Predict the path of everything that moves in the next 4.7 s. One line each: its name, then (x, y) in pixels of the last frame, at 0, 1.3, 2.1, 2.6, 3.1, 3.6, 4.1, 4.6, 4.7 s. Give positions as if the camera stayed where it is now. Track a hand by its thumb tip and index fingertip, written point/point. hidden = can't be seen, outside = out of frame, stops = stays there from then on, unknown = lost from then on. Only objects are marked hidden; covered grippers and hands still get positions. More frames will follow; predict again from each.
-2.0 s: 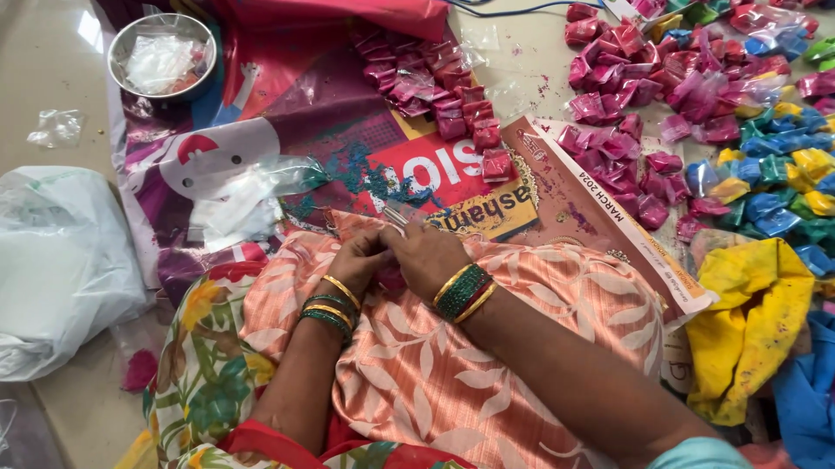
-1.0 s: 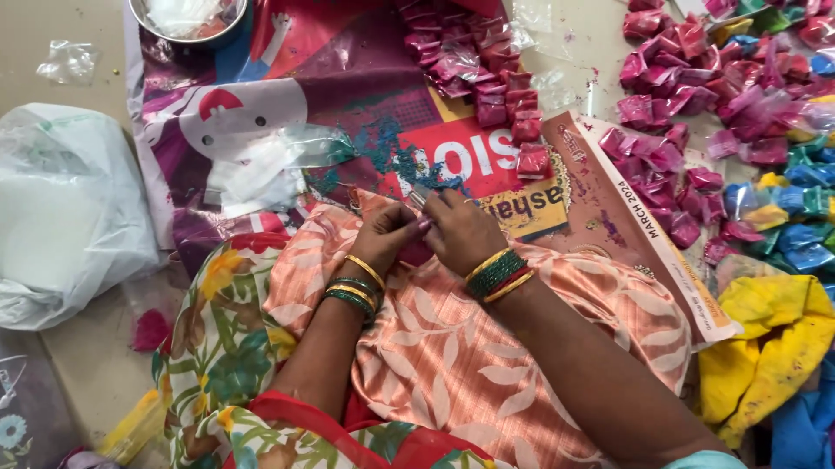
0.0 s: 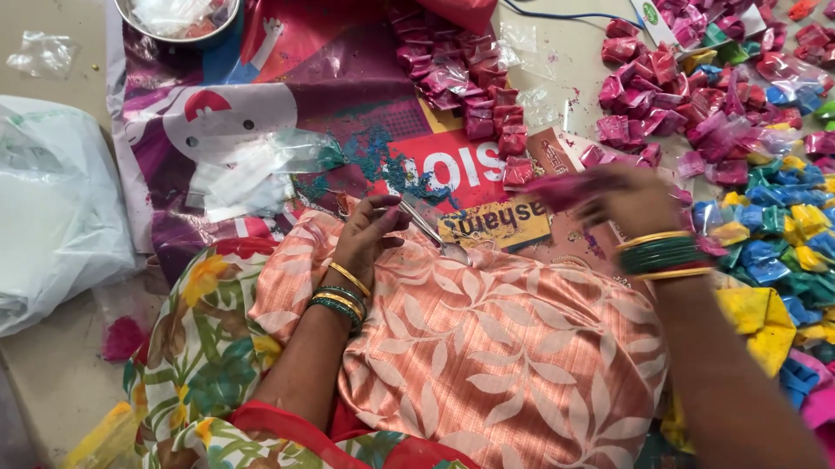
red powder packet: (518, 172) (495, 187) (402, 233) (417, 227) (421, 228) (413, 224) (405, 220) stops
small metal stapler: (423, 224) (423, 224) hidden hidden hidden (444, 207) (410, 208) stops
left hand: (393, 214)/(396, 201) (406, 216)/(408, 206) (404, 200)/(424, 195) (413, 213)/(420, 208) (408, 205)/(417, 206) (402, 206)/(404, 204) (394, 205)/(399, 203) stops
right hand: (601, 196)/(581, 178) (504, 179)/(508, 171) (428, 219)/(421, 208) (442, 197)/(438, 200) (446, 245)/(467, 225) (463, 226)/(468, 212) (429, 223)/(424, 227) (419, 214)/(427, 224) (424, 213)/(423, 220)

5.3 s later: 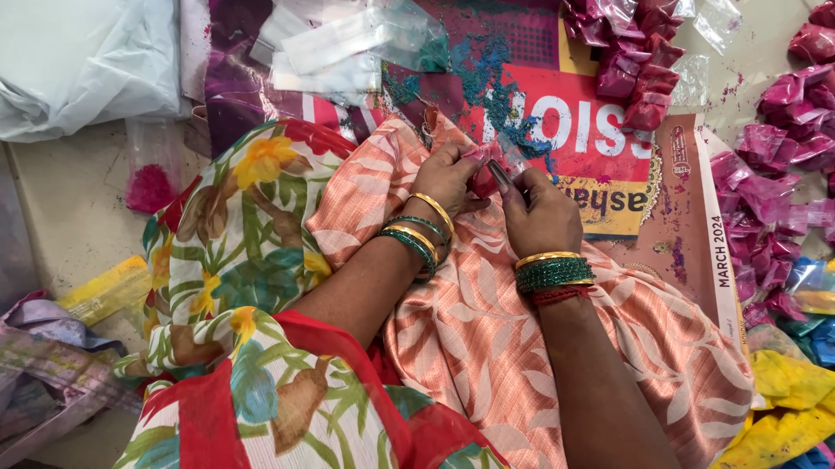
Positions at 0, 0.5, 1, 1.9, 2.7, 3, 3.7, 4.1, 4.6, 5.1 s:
red powder packet: (483, 173) (486, 177) (485, 181) (485, 180) (491, 181) (490, 186) (501, 179) (499, 182) (488, 180) (491, 175)
small metal stapler: (508, 169) (510, 170) (500, 175) (501, 176) (523, 168) (519, 170) (542, 158) (544, 160) (538, 165) (540, 169)
left hand: (480, 151)/(481, 152) (482, 155)/(485, 153) (483, 160)/(487, 161) (479, 157)/(485, 163) (492, 166)/(495, 169) (496, 171)/(500, 174) (493, 164)/(496, 163) (496, 161)/(498, 161) (485, 154)/(490, 153) (493, 155)/(498, 152)
right hand: (506, 184)/(518, 183) (506, 187)/(510, 189) (503, 187)/(499, 191) (502, 194)/(507, 188) (510, 175)/(517, 181) (509, 178)/(519, 184) (529, 175)/(533, 178) (516, 175)/(521, 165) (514, 185)/(512, 172) (503, 176)/(509, 166)

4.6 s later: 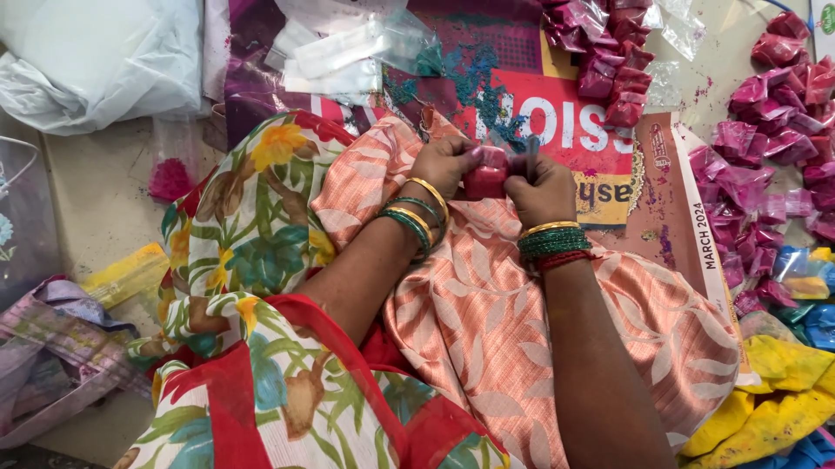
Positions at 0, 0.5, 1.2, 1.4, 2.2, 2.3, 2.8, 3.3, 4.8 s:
red powder packet: (485, 175) (488, 168) (497, 176) (498, 178) (497, 144) (497, 140) (497, 152) (496, 159) (490, 172)
small metal stapler: (532, 158) (534, 160) (540, 163) (539, 161) (494, 175) (499, 173) (524, 165) (520, 166) hidden
left hand: (482, 150)/(487, 149) (489, 149)/(494, 147) (486, 169)/(489, 154) (488, 174)/(494, 158) (487, 149)/(485, 156) (483, 150)/(482, 155) (485, 160)/(491, 157) (481, 164)/(491, 161) (486, 158)/(487, 154)
right hand: (510, 178)/(508, 166) (499, 169)/(505, 159) (507, 177)/(507, 163) (508, 177)/(505, 167) (496, 166)/(501, 157) (501, 171)/(497, 155) stops

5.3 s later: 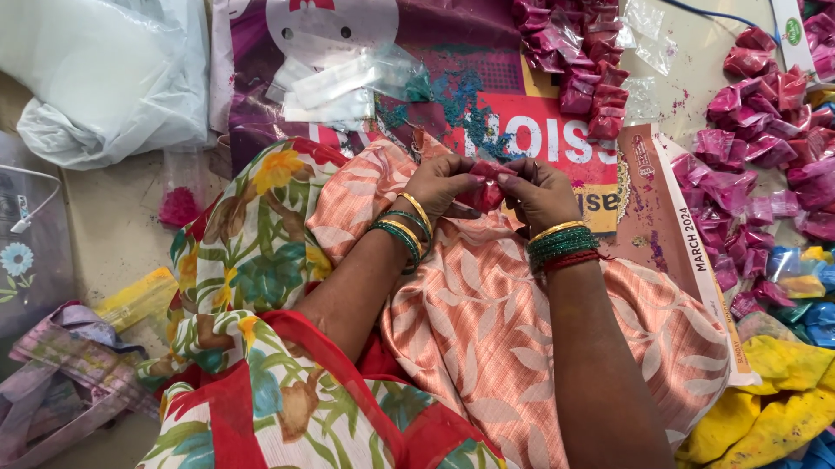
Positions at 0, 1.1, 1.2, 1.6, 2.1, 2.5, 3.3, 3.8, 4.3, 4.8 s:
red powder packet: (484, 186) (469, 207) (466, 208) (466, 215) (471, 213) (473, 207) (481, 187) (483, 186) (489, 187) (472, 198)
small metal stapler: hidden (495, 188) (492, 189) (477, 177) (477, 177) (479, 171) (533, 181) hidden hidden hidden
left hand: (478, 177)/(486, 168) (471, 176)/(475, 188) (468, 178)/(475, 189) (468, 183)/(473, 194) (479, 189)/(478, 192) (472, 184)/(471, 185) (469, 166)/(469, 167) (476, 165)/(477, 166) stops
right hand: (503, 176)/(505, 170) (486, 192)/(483, 185) (482, 194)/(481, 186) (480, 205)/(479, 195) (473, 222)/(480, 197) (474, 208)/(481, 186) (520, 191)/(525, 195) (499, 188)/(513, 161) (510, 180)/(506, 175) (490, 192)/(487, 179)

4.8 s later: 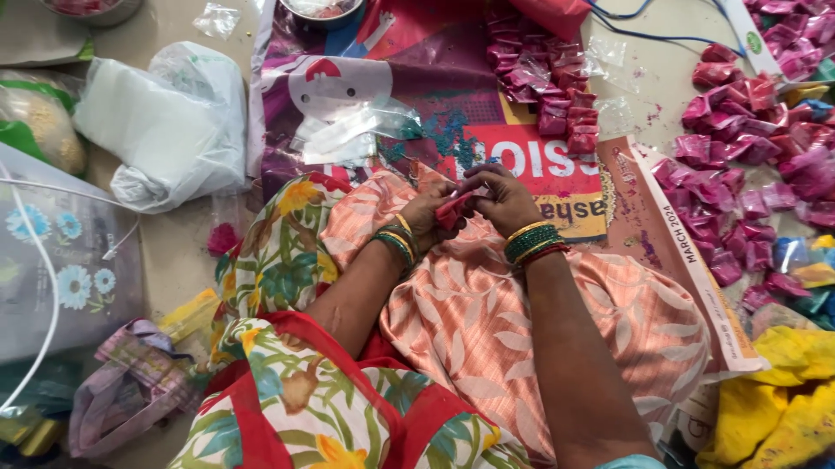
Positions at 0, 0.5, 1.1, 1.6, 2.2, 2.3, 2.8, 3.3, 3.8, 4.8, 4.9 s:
red powder packet: (454, 208) (462, 196) (460, 197) (472, 196) (460, 210) (465, 208) (450, 228) (455, 222) (601, 190) (654, 159) (654, 159)
small metal stapler: hidden hidden (473, 181) (500, 195) (478, 186) (479, 188) (479, 193) (480, 199) hidden hidden hidden
left hand: (456, 192)/(461, 187) (461, 198)/(467, 182) (460, 194)/(465, 184) (462, 196)/(467, 189) (461, 184)/(465, 190) (463, 185)/(469, 193) (453, 207)/(449, 216) (460, 228)/(462, 216) (460, 216)/(451, 191) (466, 212)/(466, 211) (467, 211)/(467, 211)
right hand: (467, 201)/(461, 189) (479, 194)/(484, 177) (479, 193)/(475, 183) (500, 179)/(494, 187) (476, 193)/(479, 178) (488, 181)/(489, 177) (457, 220)/(469, 186) (486, 199)/(483, 193) (630, 174)/(622, 162) (543, 132)/(544, 119) (545, 130)/(535, 120)

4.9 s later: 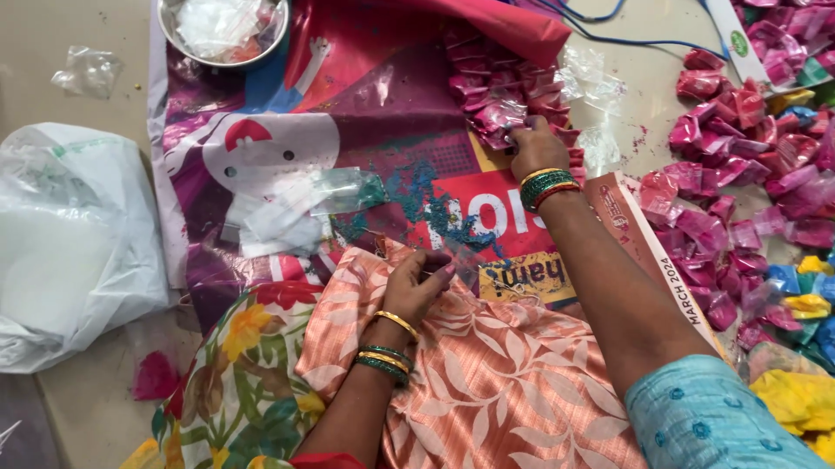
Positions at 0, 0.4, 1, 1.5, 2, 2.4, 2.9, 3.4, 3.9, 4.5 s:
pinkish-red powder packet: hidden hidden hidden (476, 308) (462, 300) (459, 299) (451, 284) stops
left hand: (449, 267)/(447, 262) (449, 270)/(446, 262) (453, 268)/(450, 261) (475, 291)/(480, 276) (459, 275)/(463, 268) (453, 271)/(461, 265) (443, 256)/(447, 254) (449, 255)/(451, 248) (454, 256)/(457, 252) (446, 254)/(452, 247)
right hand: (522, 148)/(510, 136) (515, 152)/(505, 143) (579, 206)/(588, 195) (494, 289)/(497, 279) (483, 275)/(481, 270) (481, 273)/(477, 267) (467, 272)/(471, 263) (463, 267)/(469, 266) (465, 265)/(472, 263) (463, 264)/(468, 258)

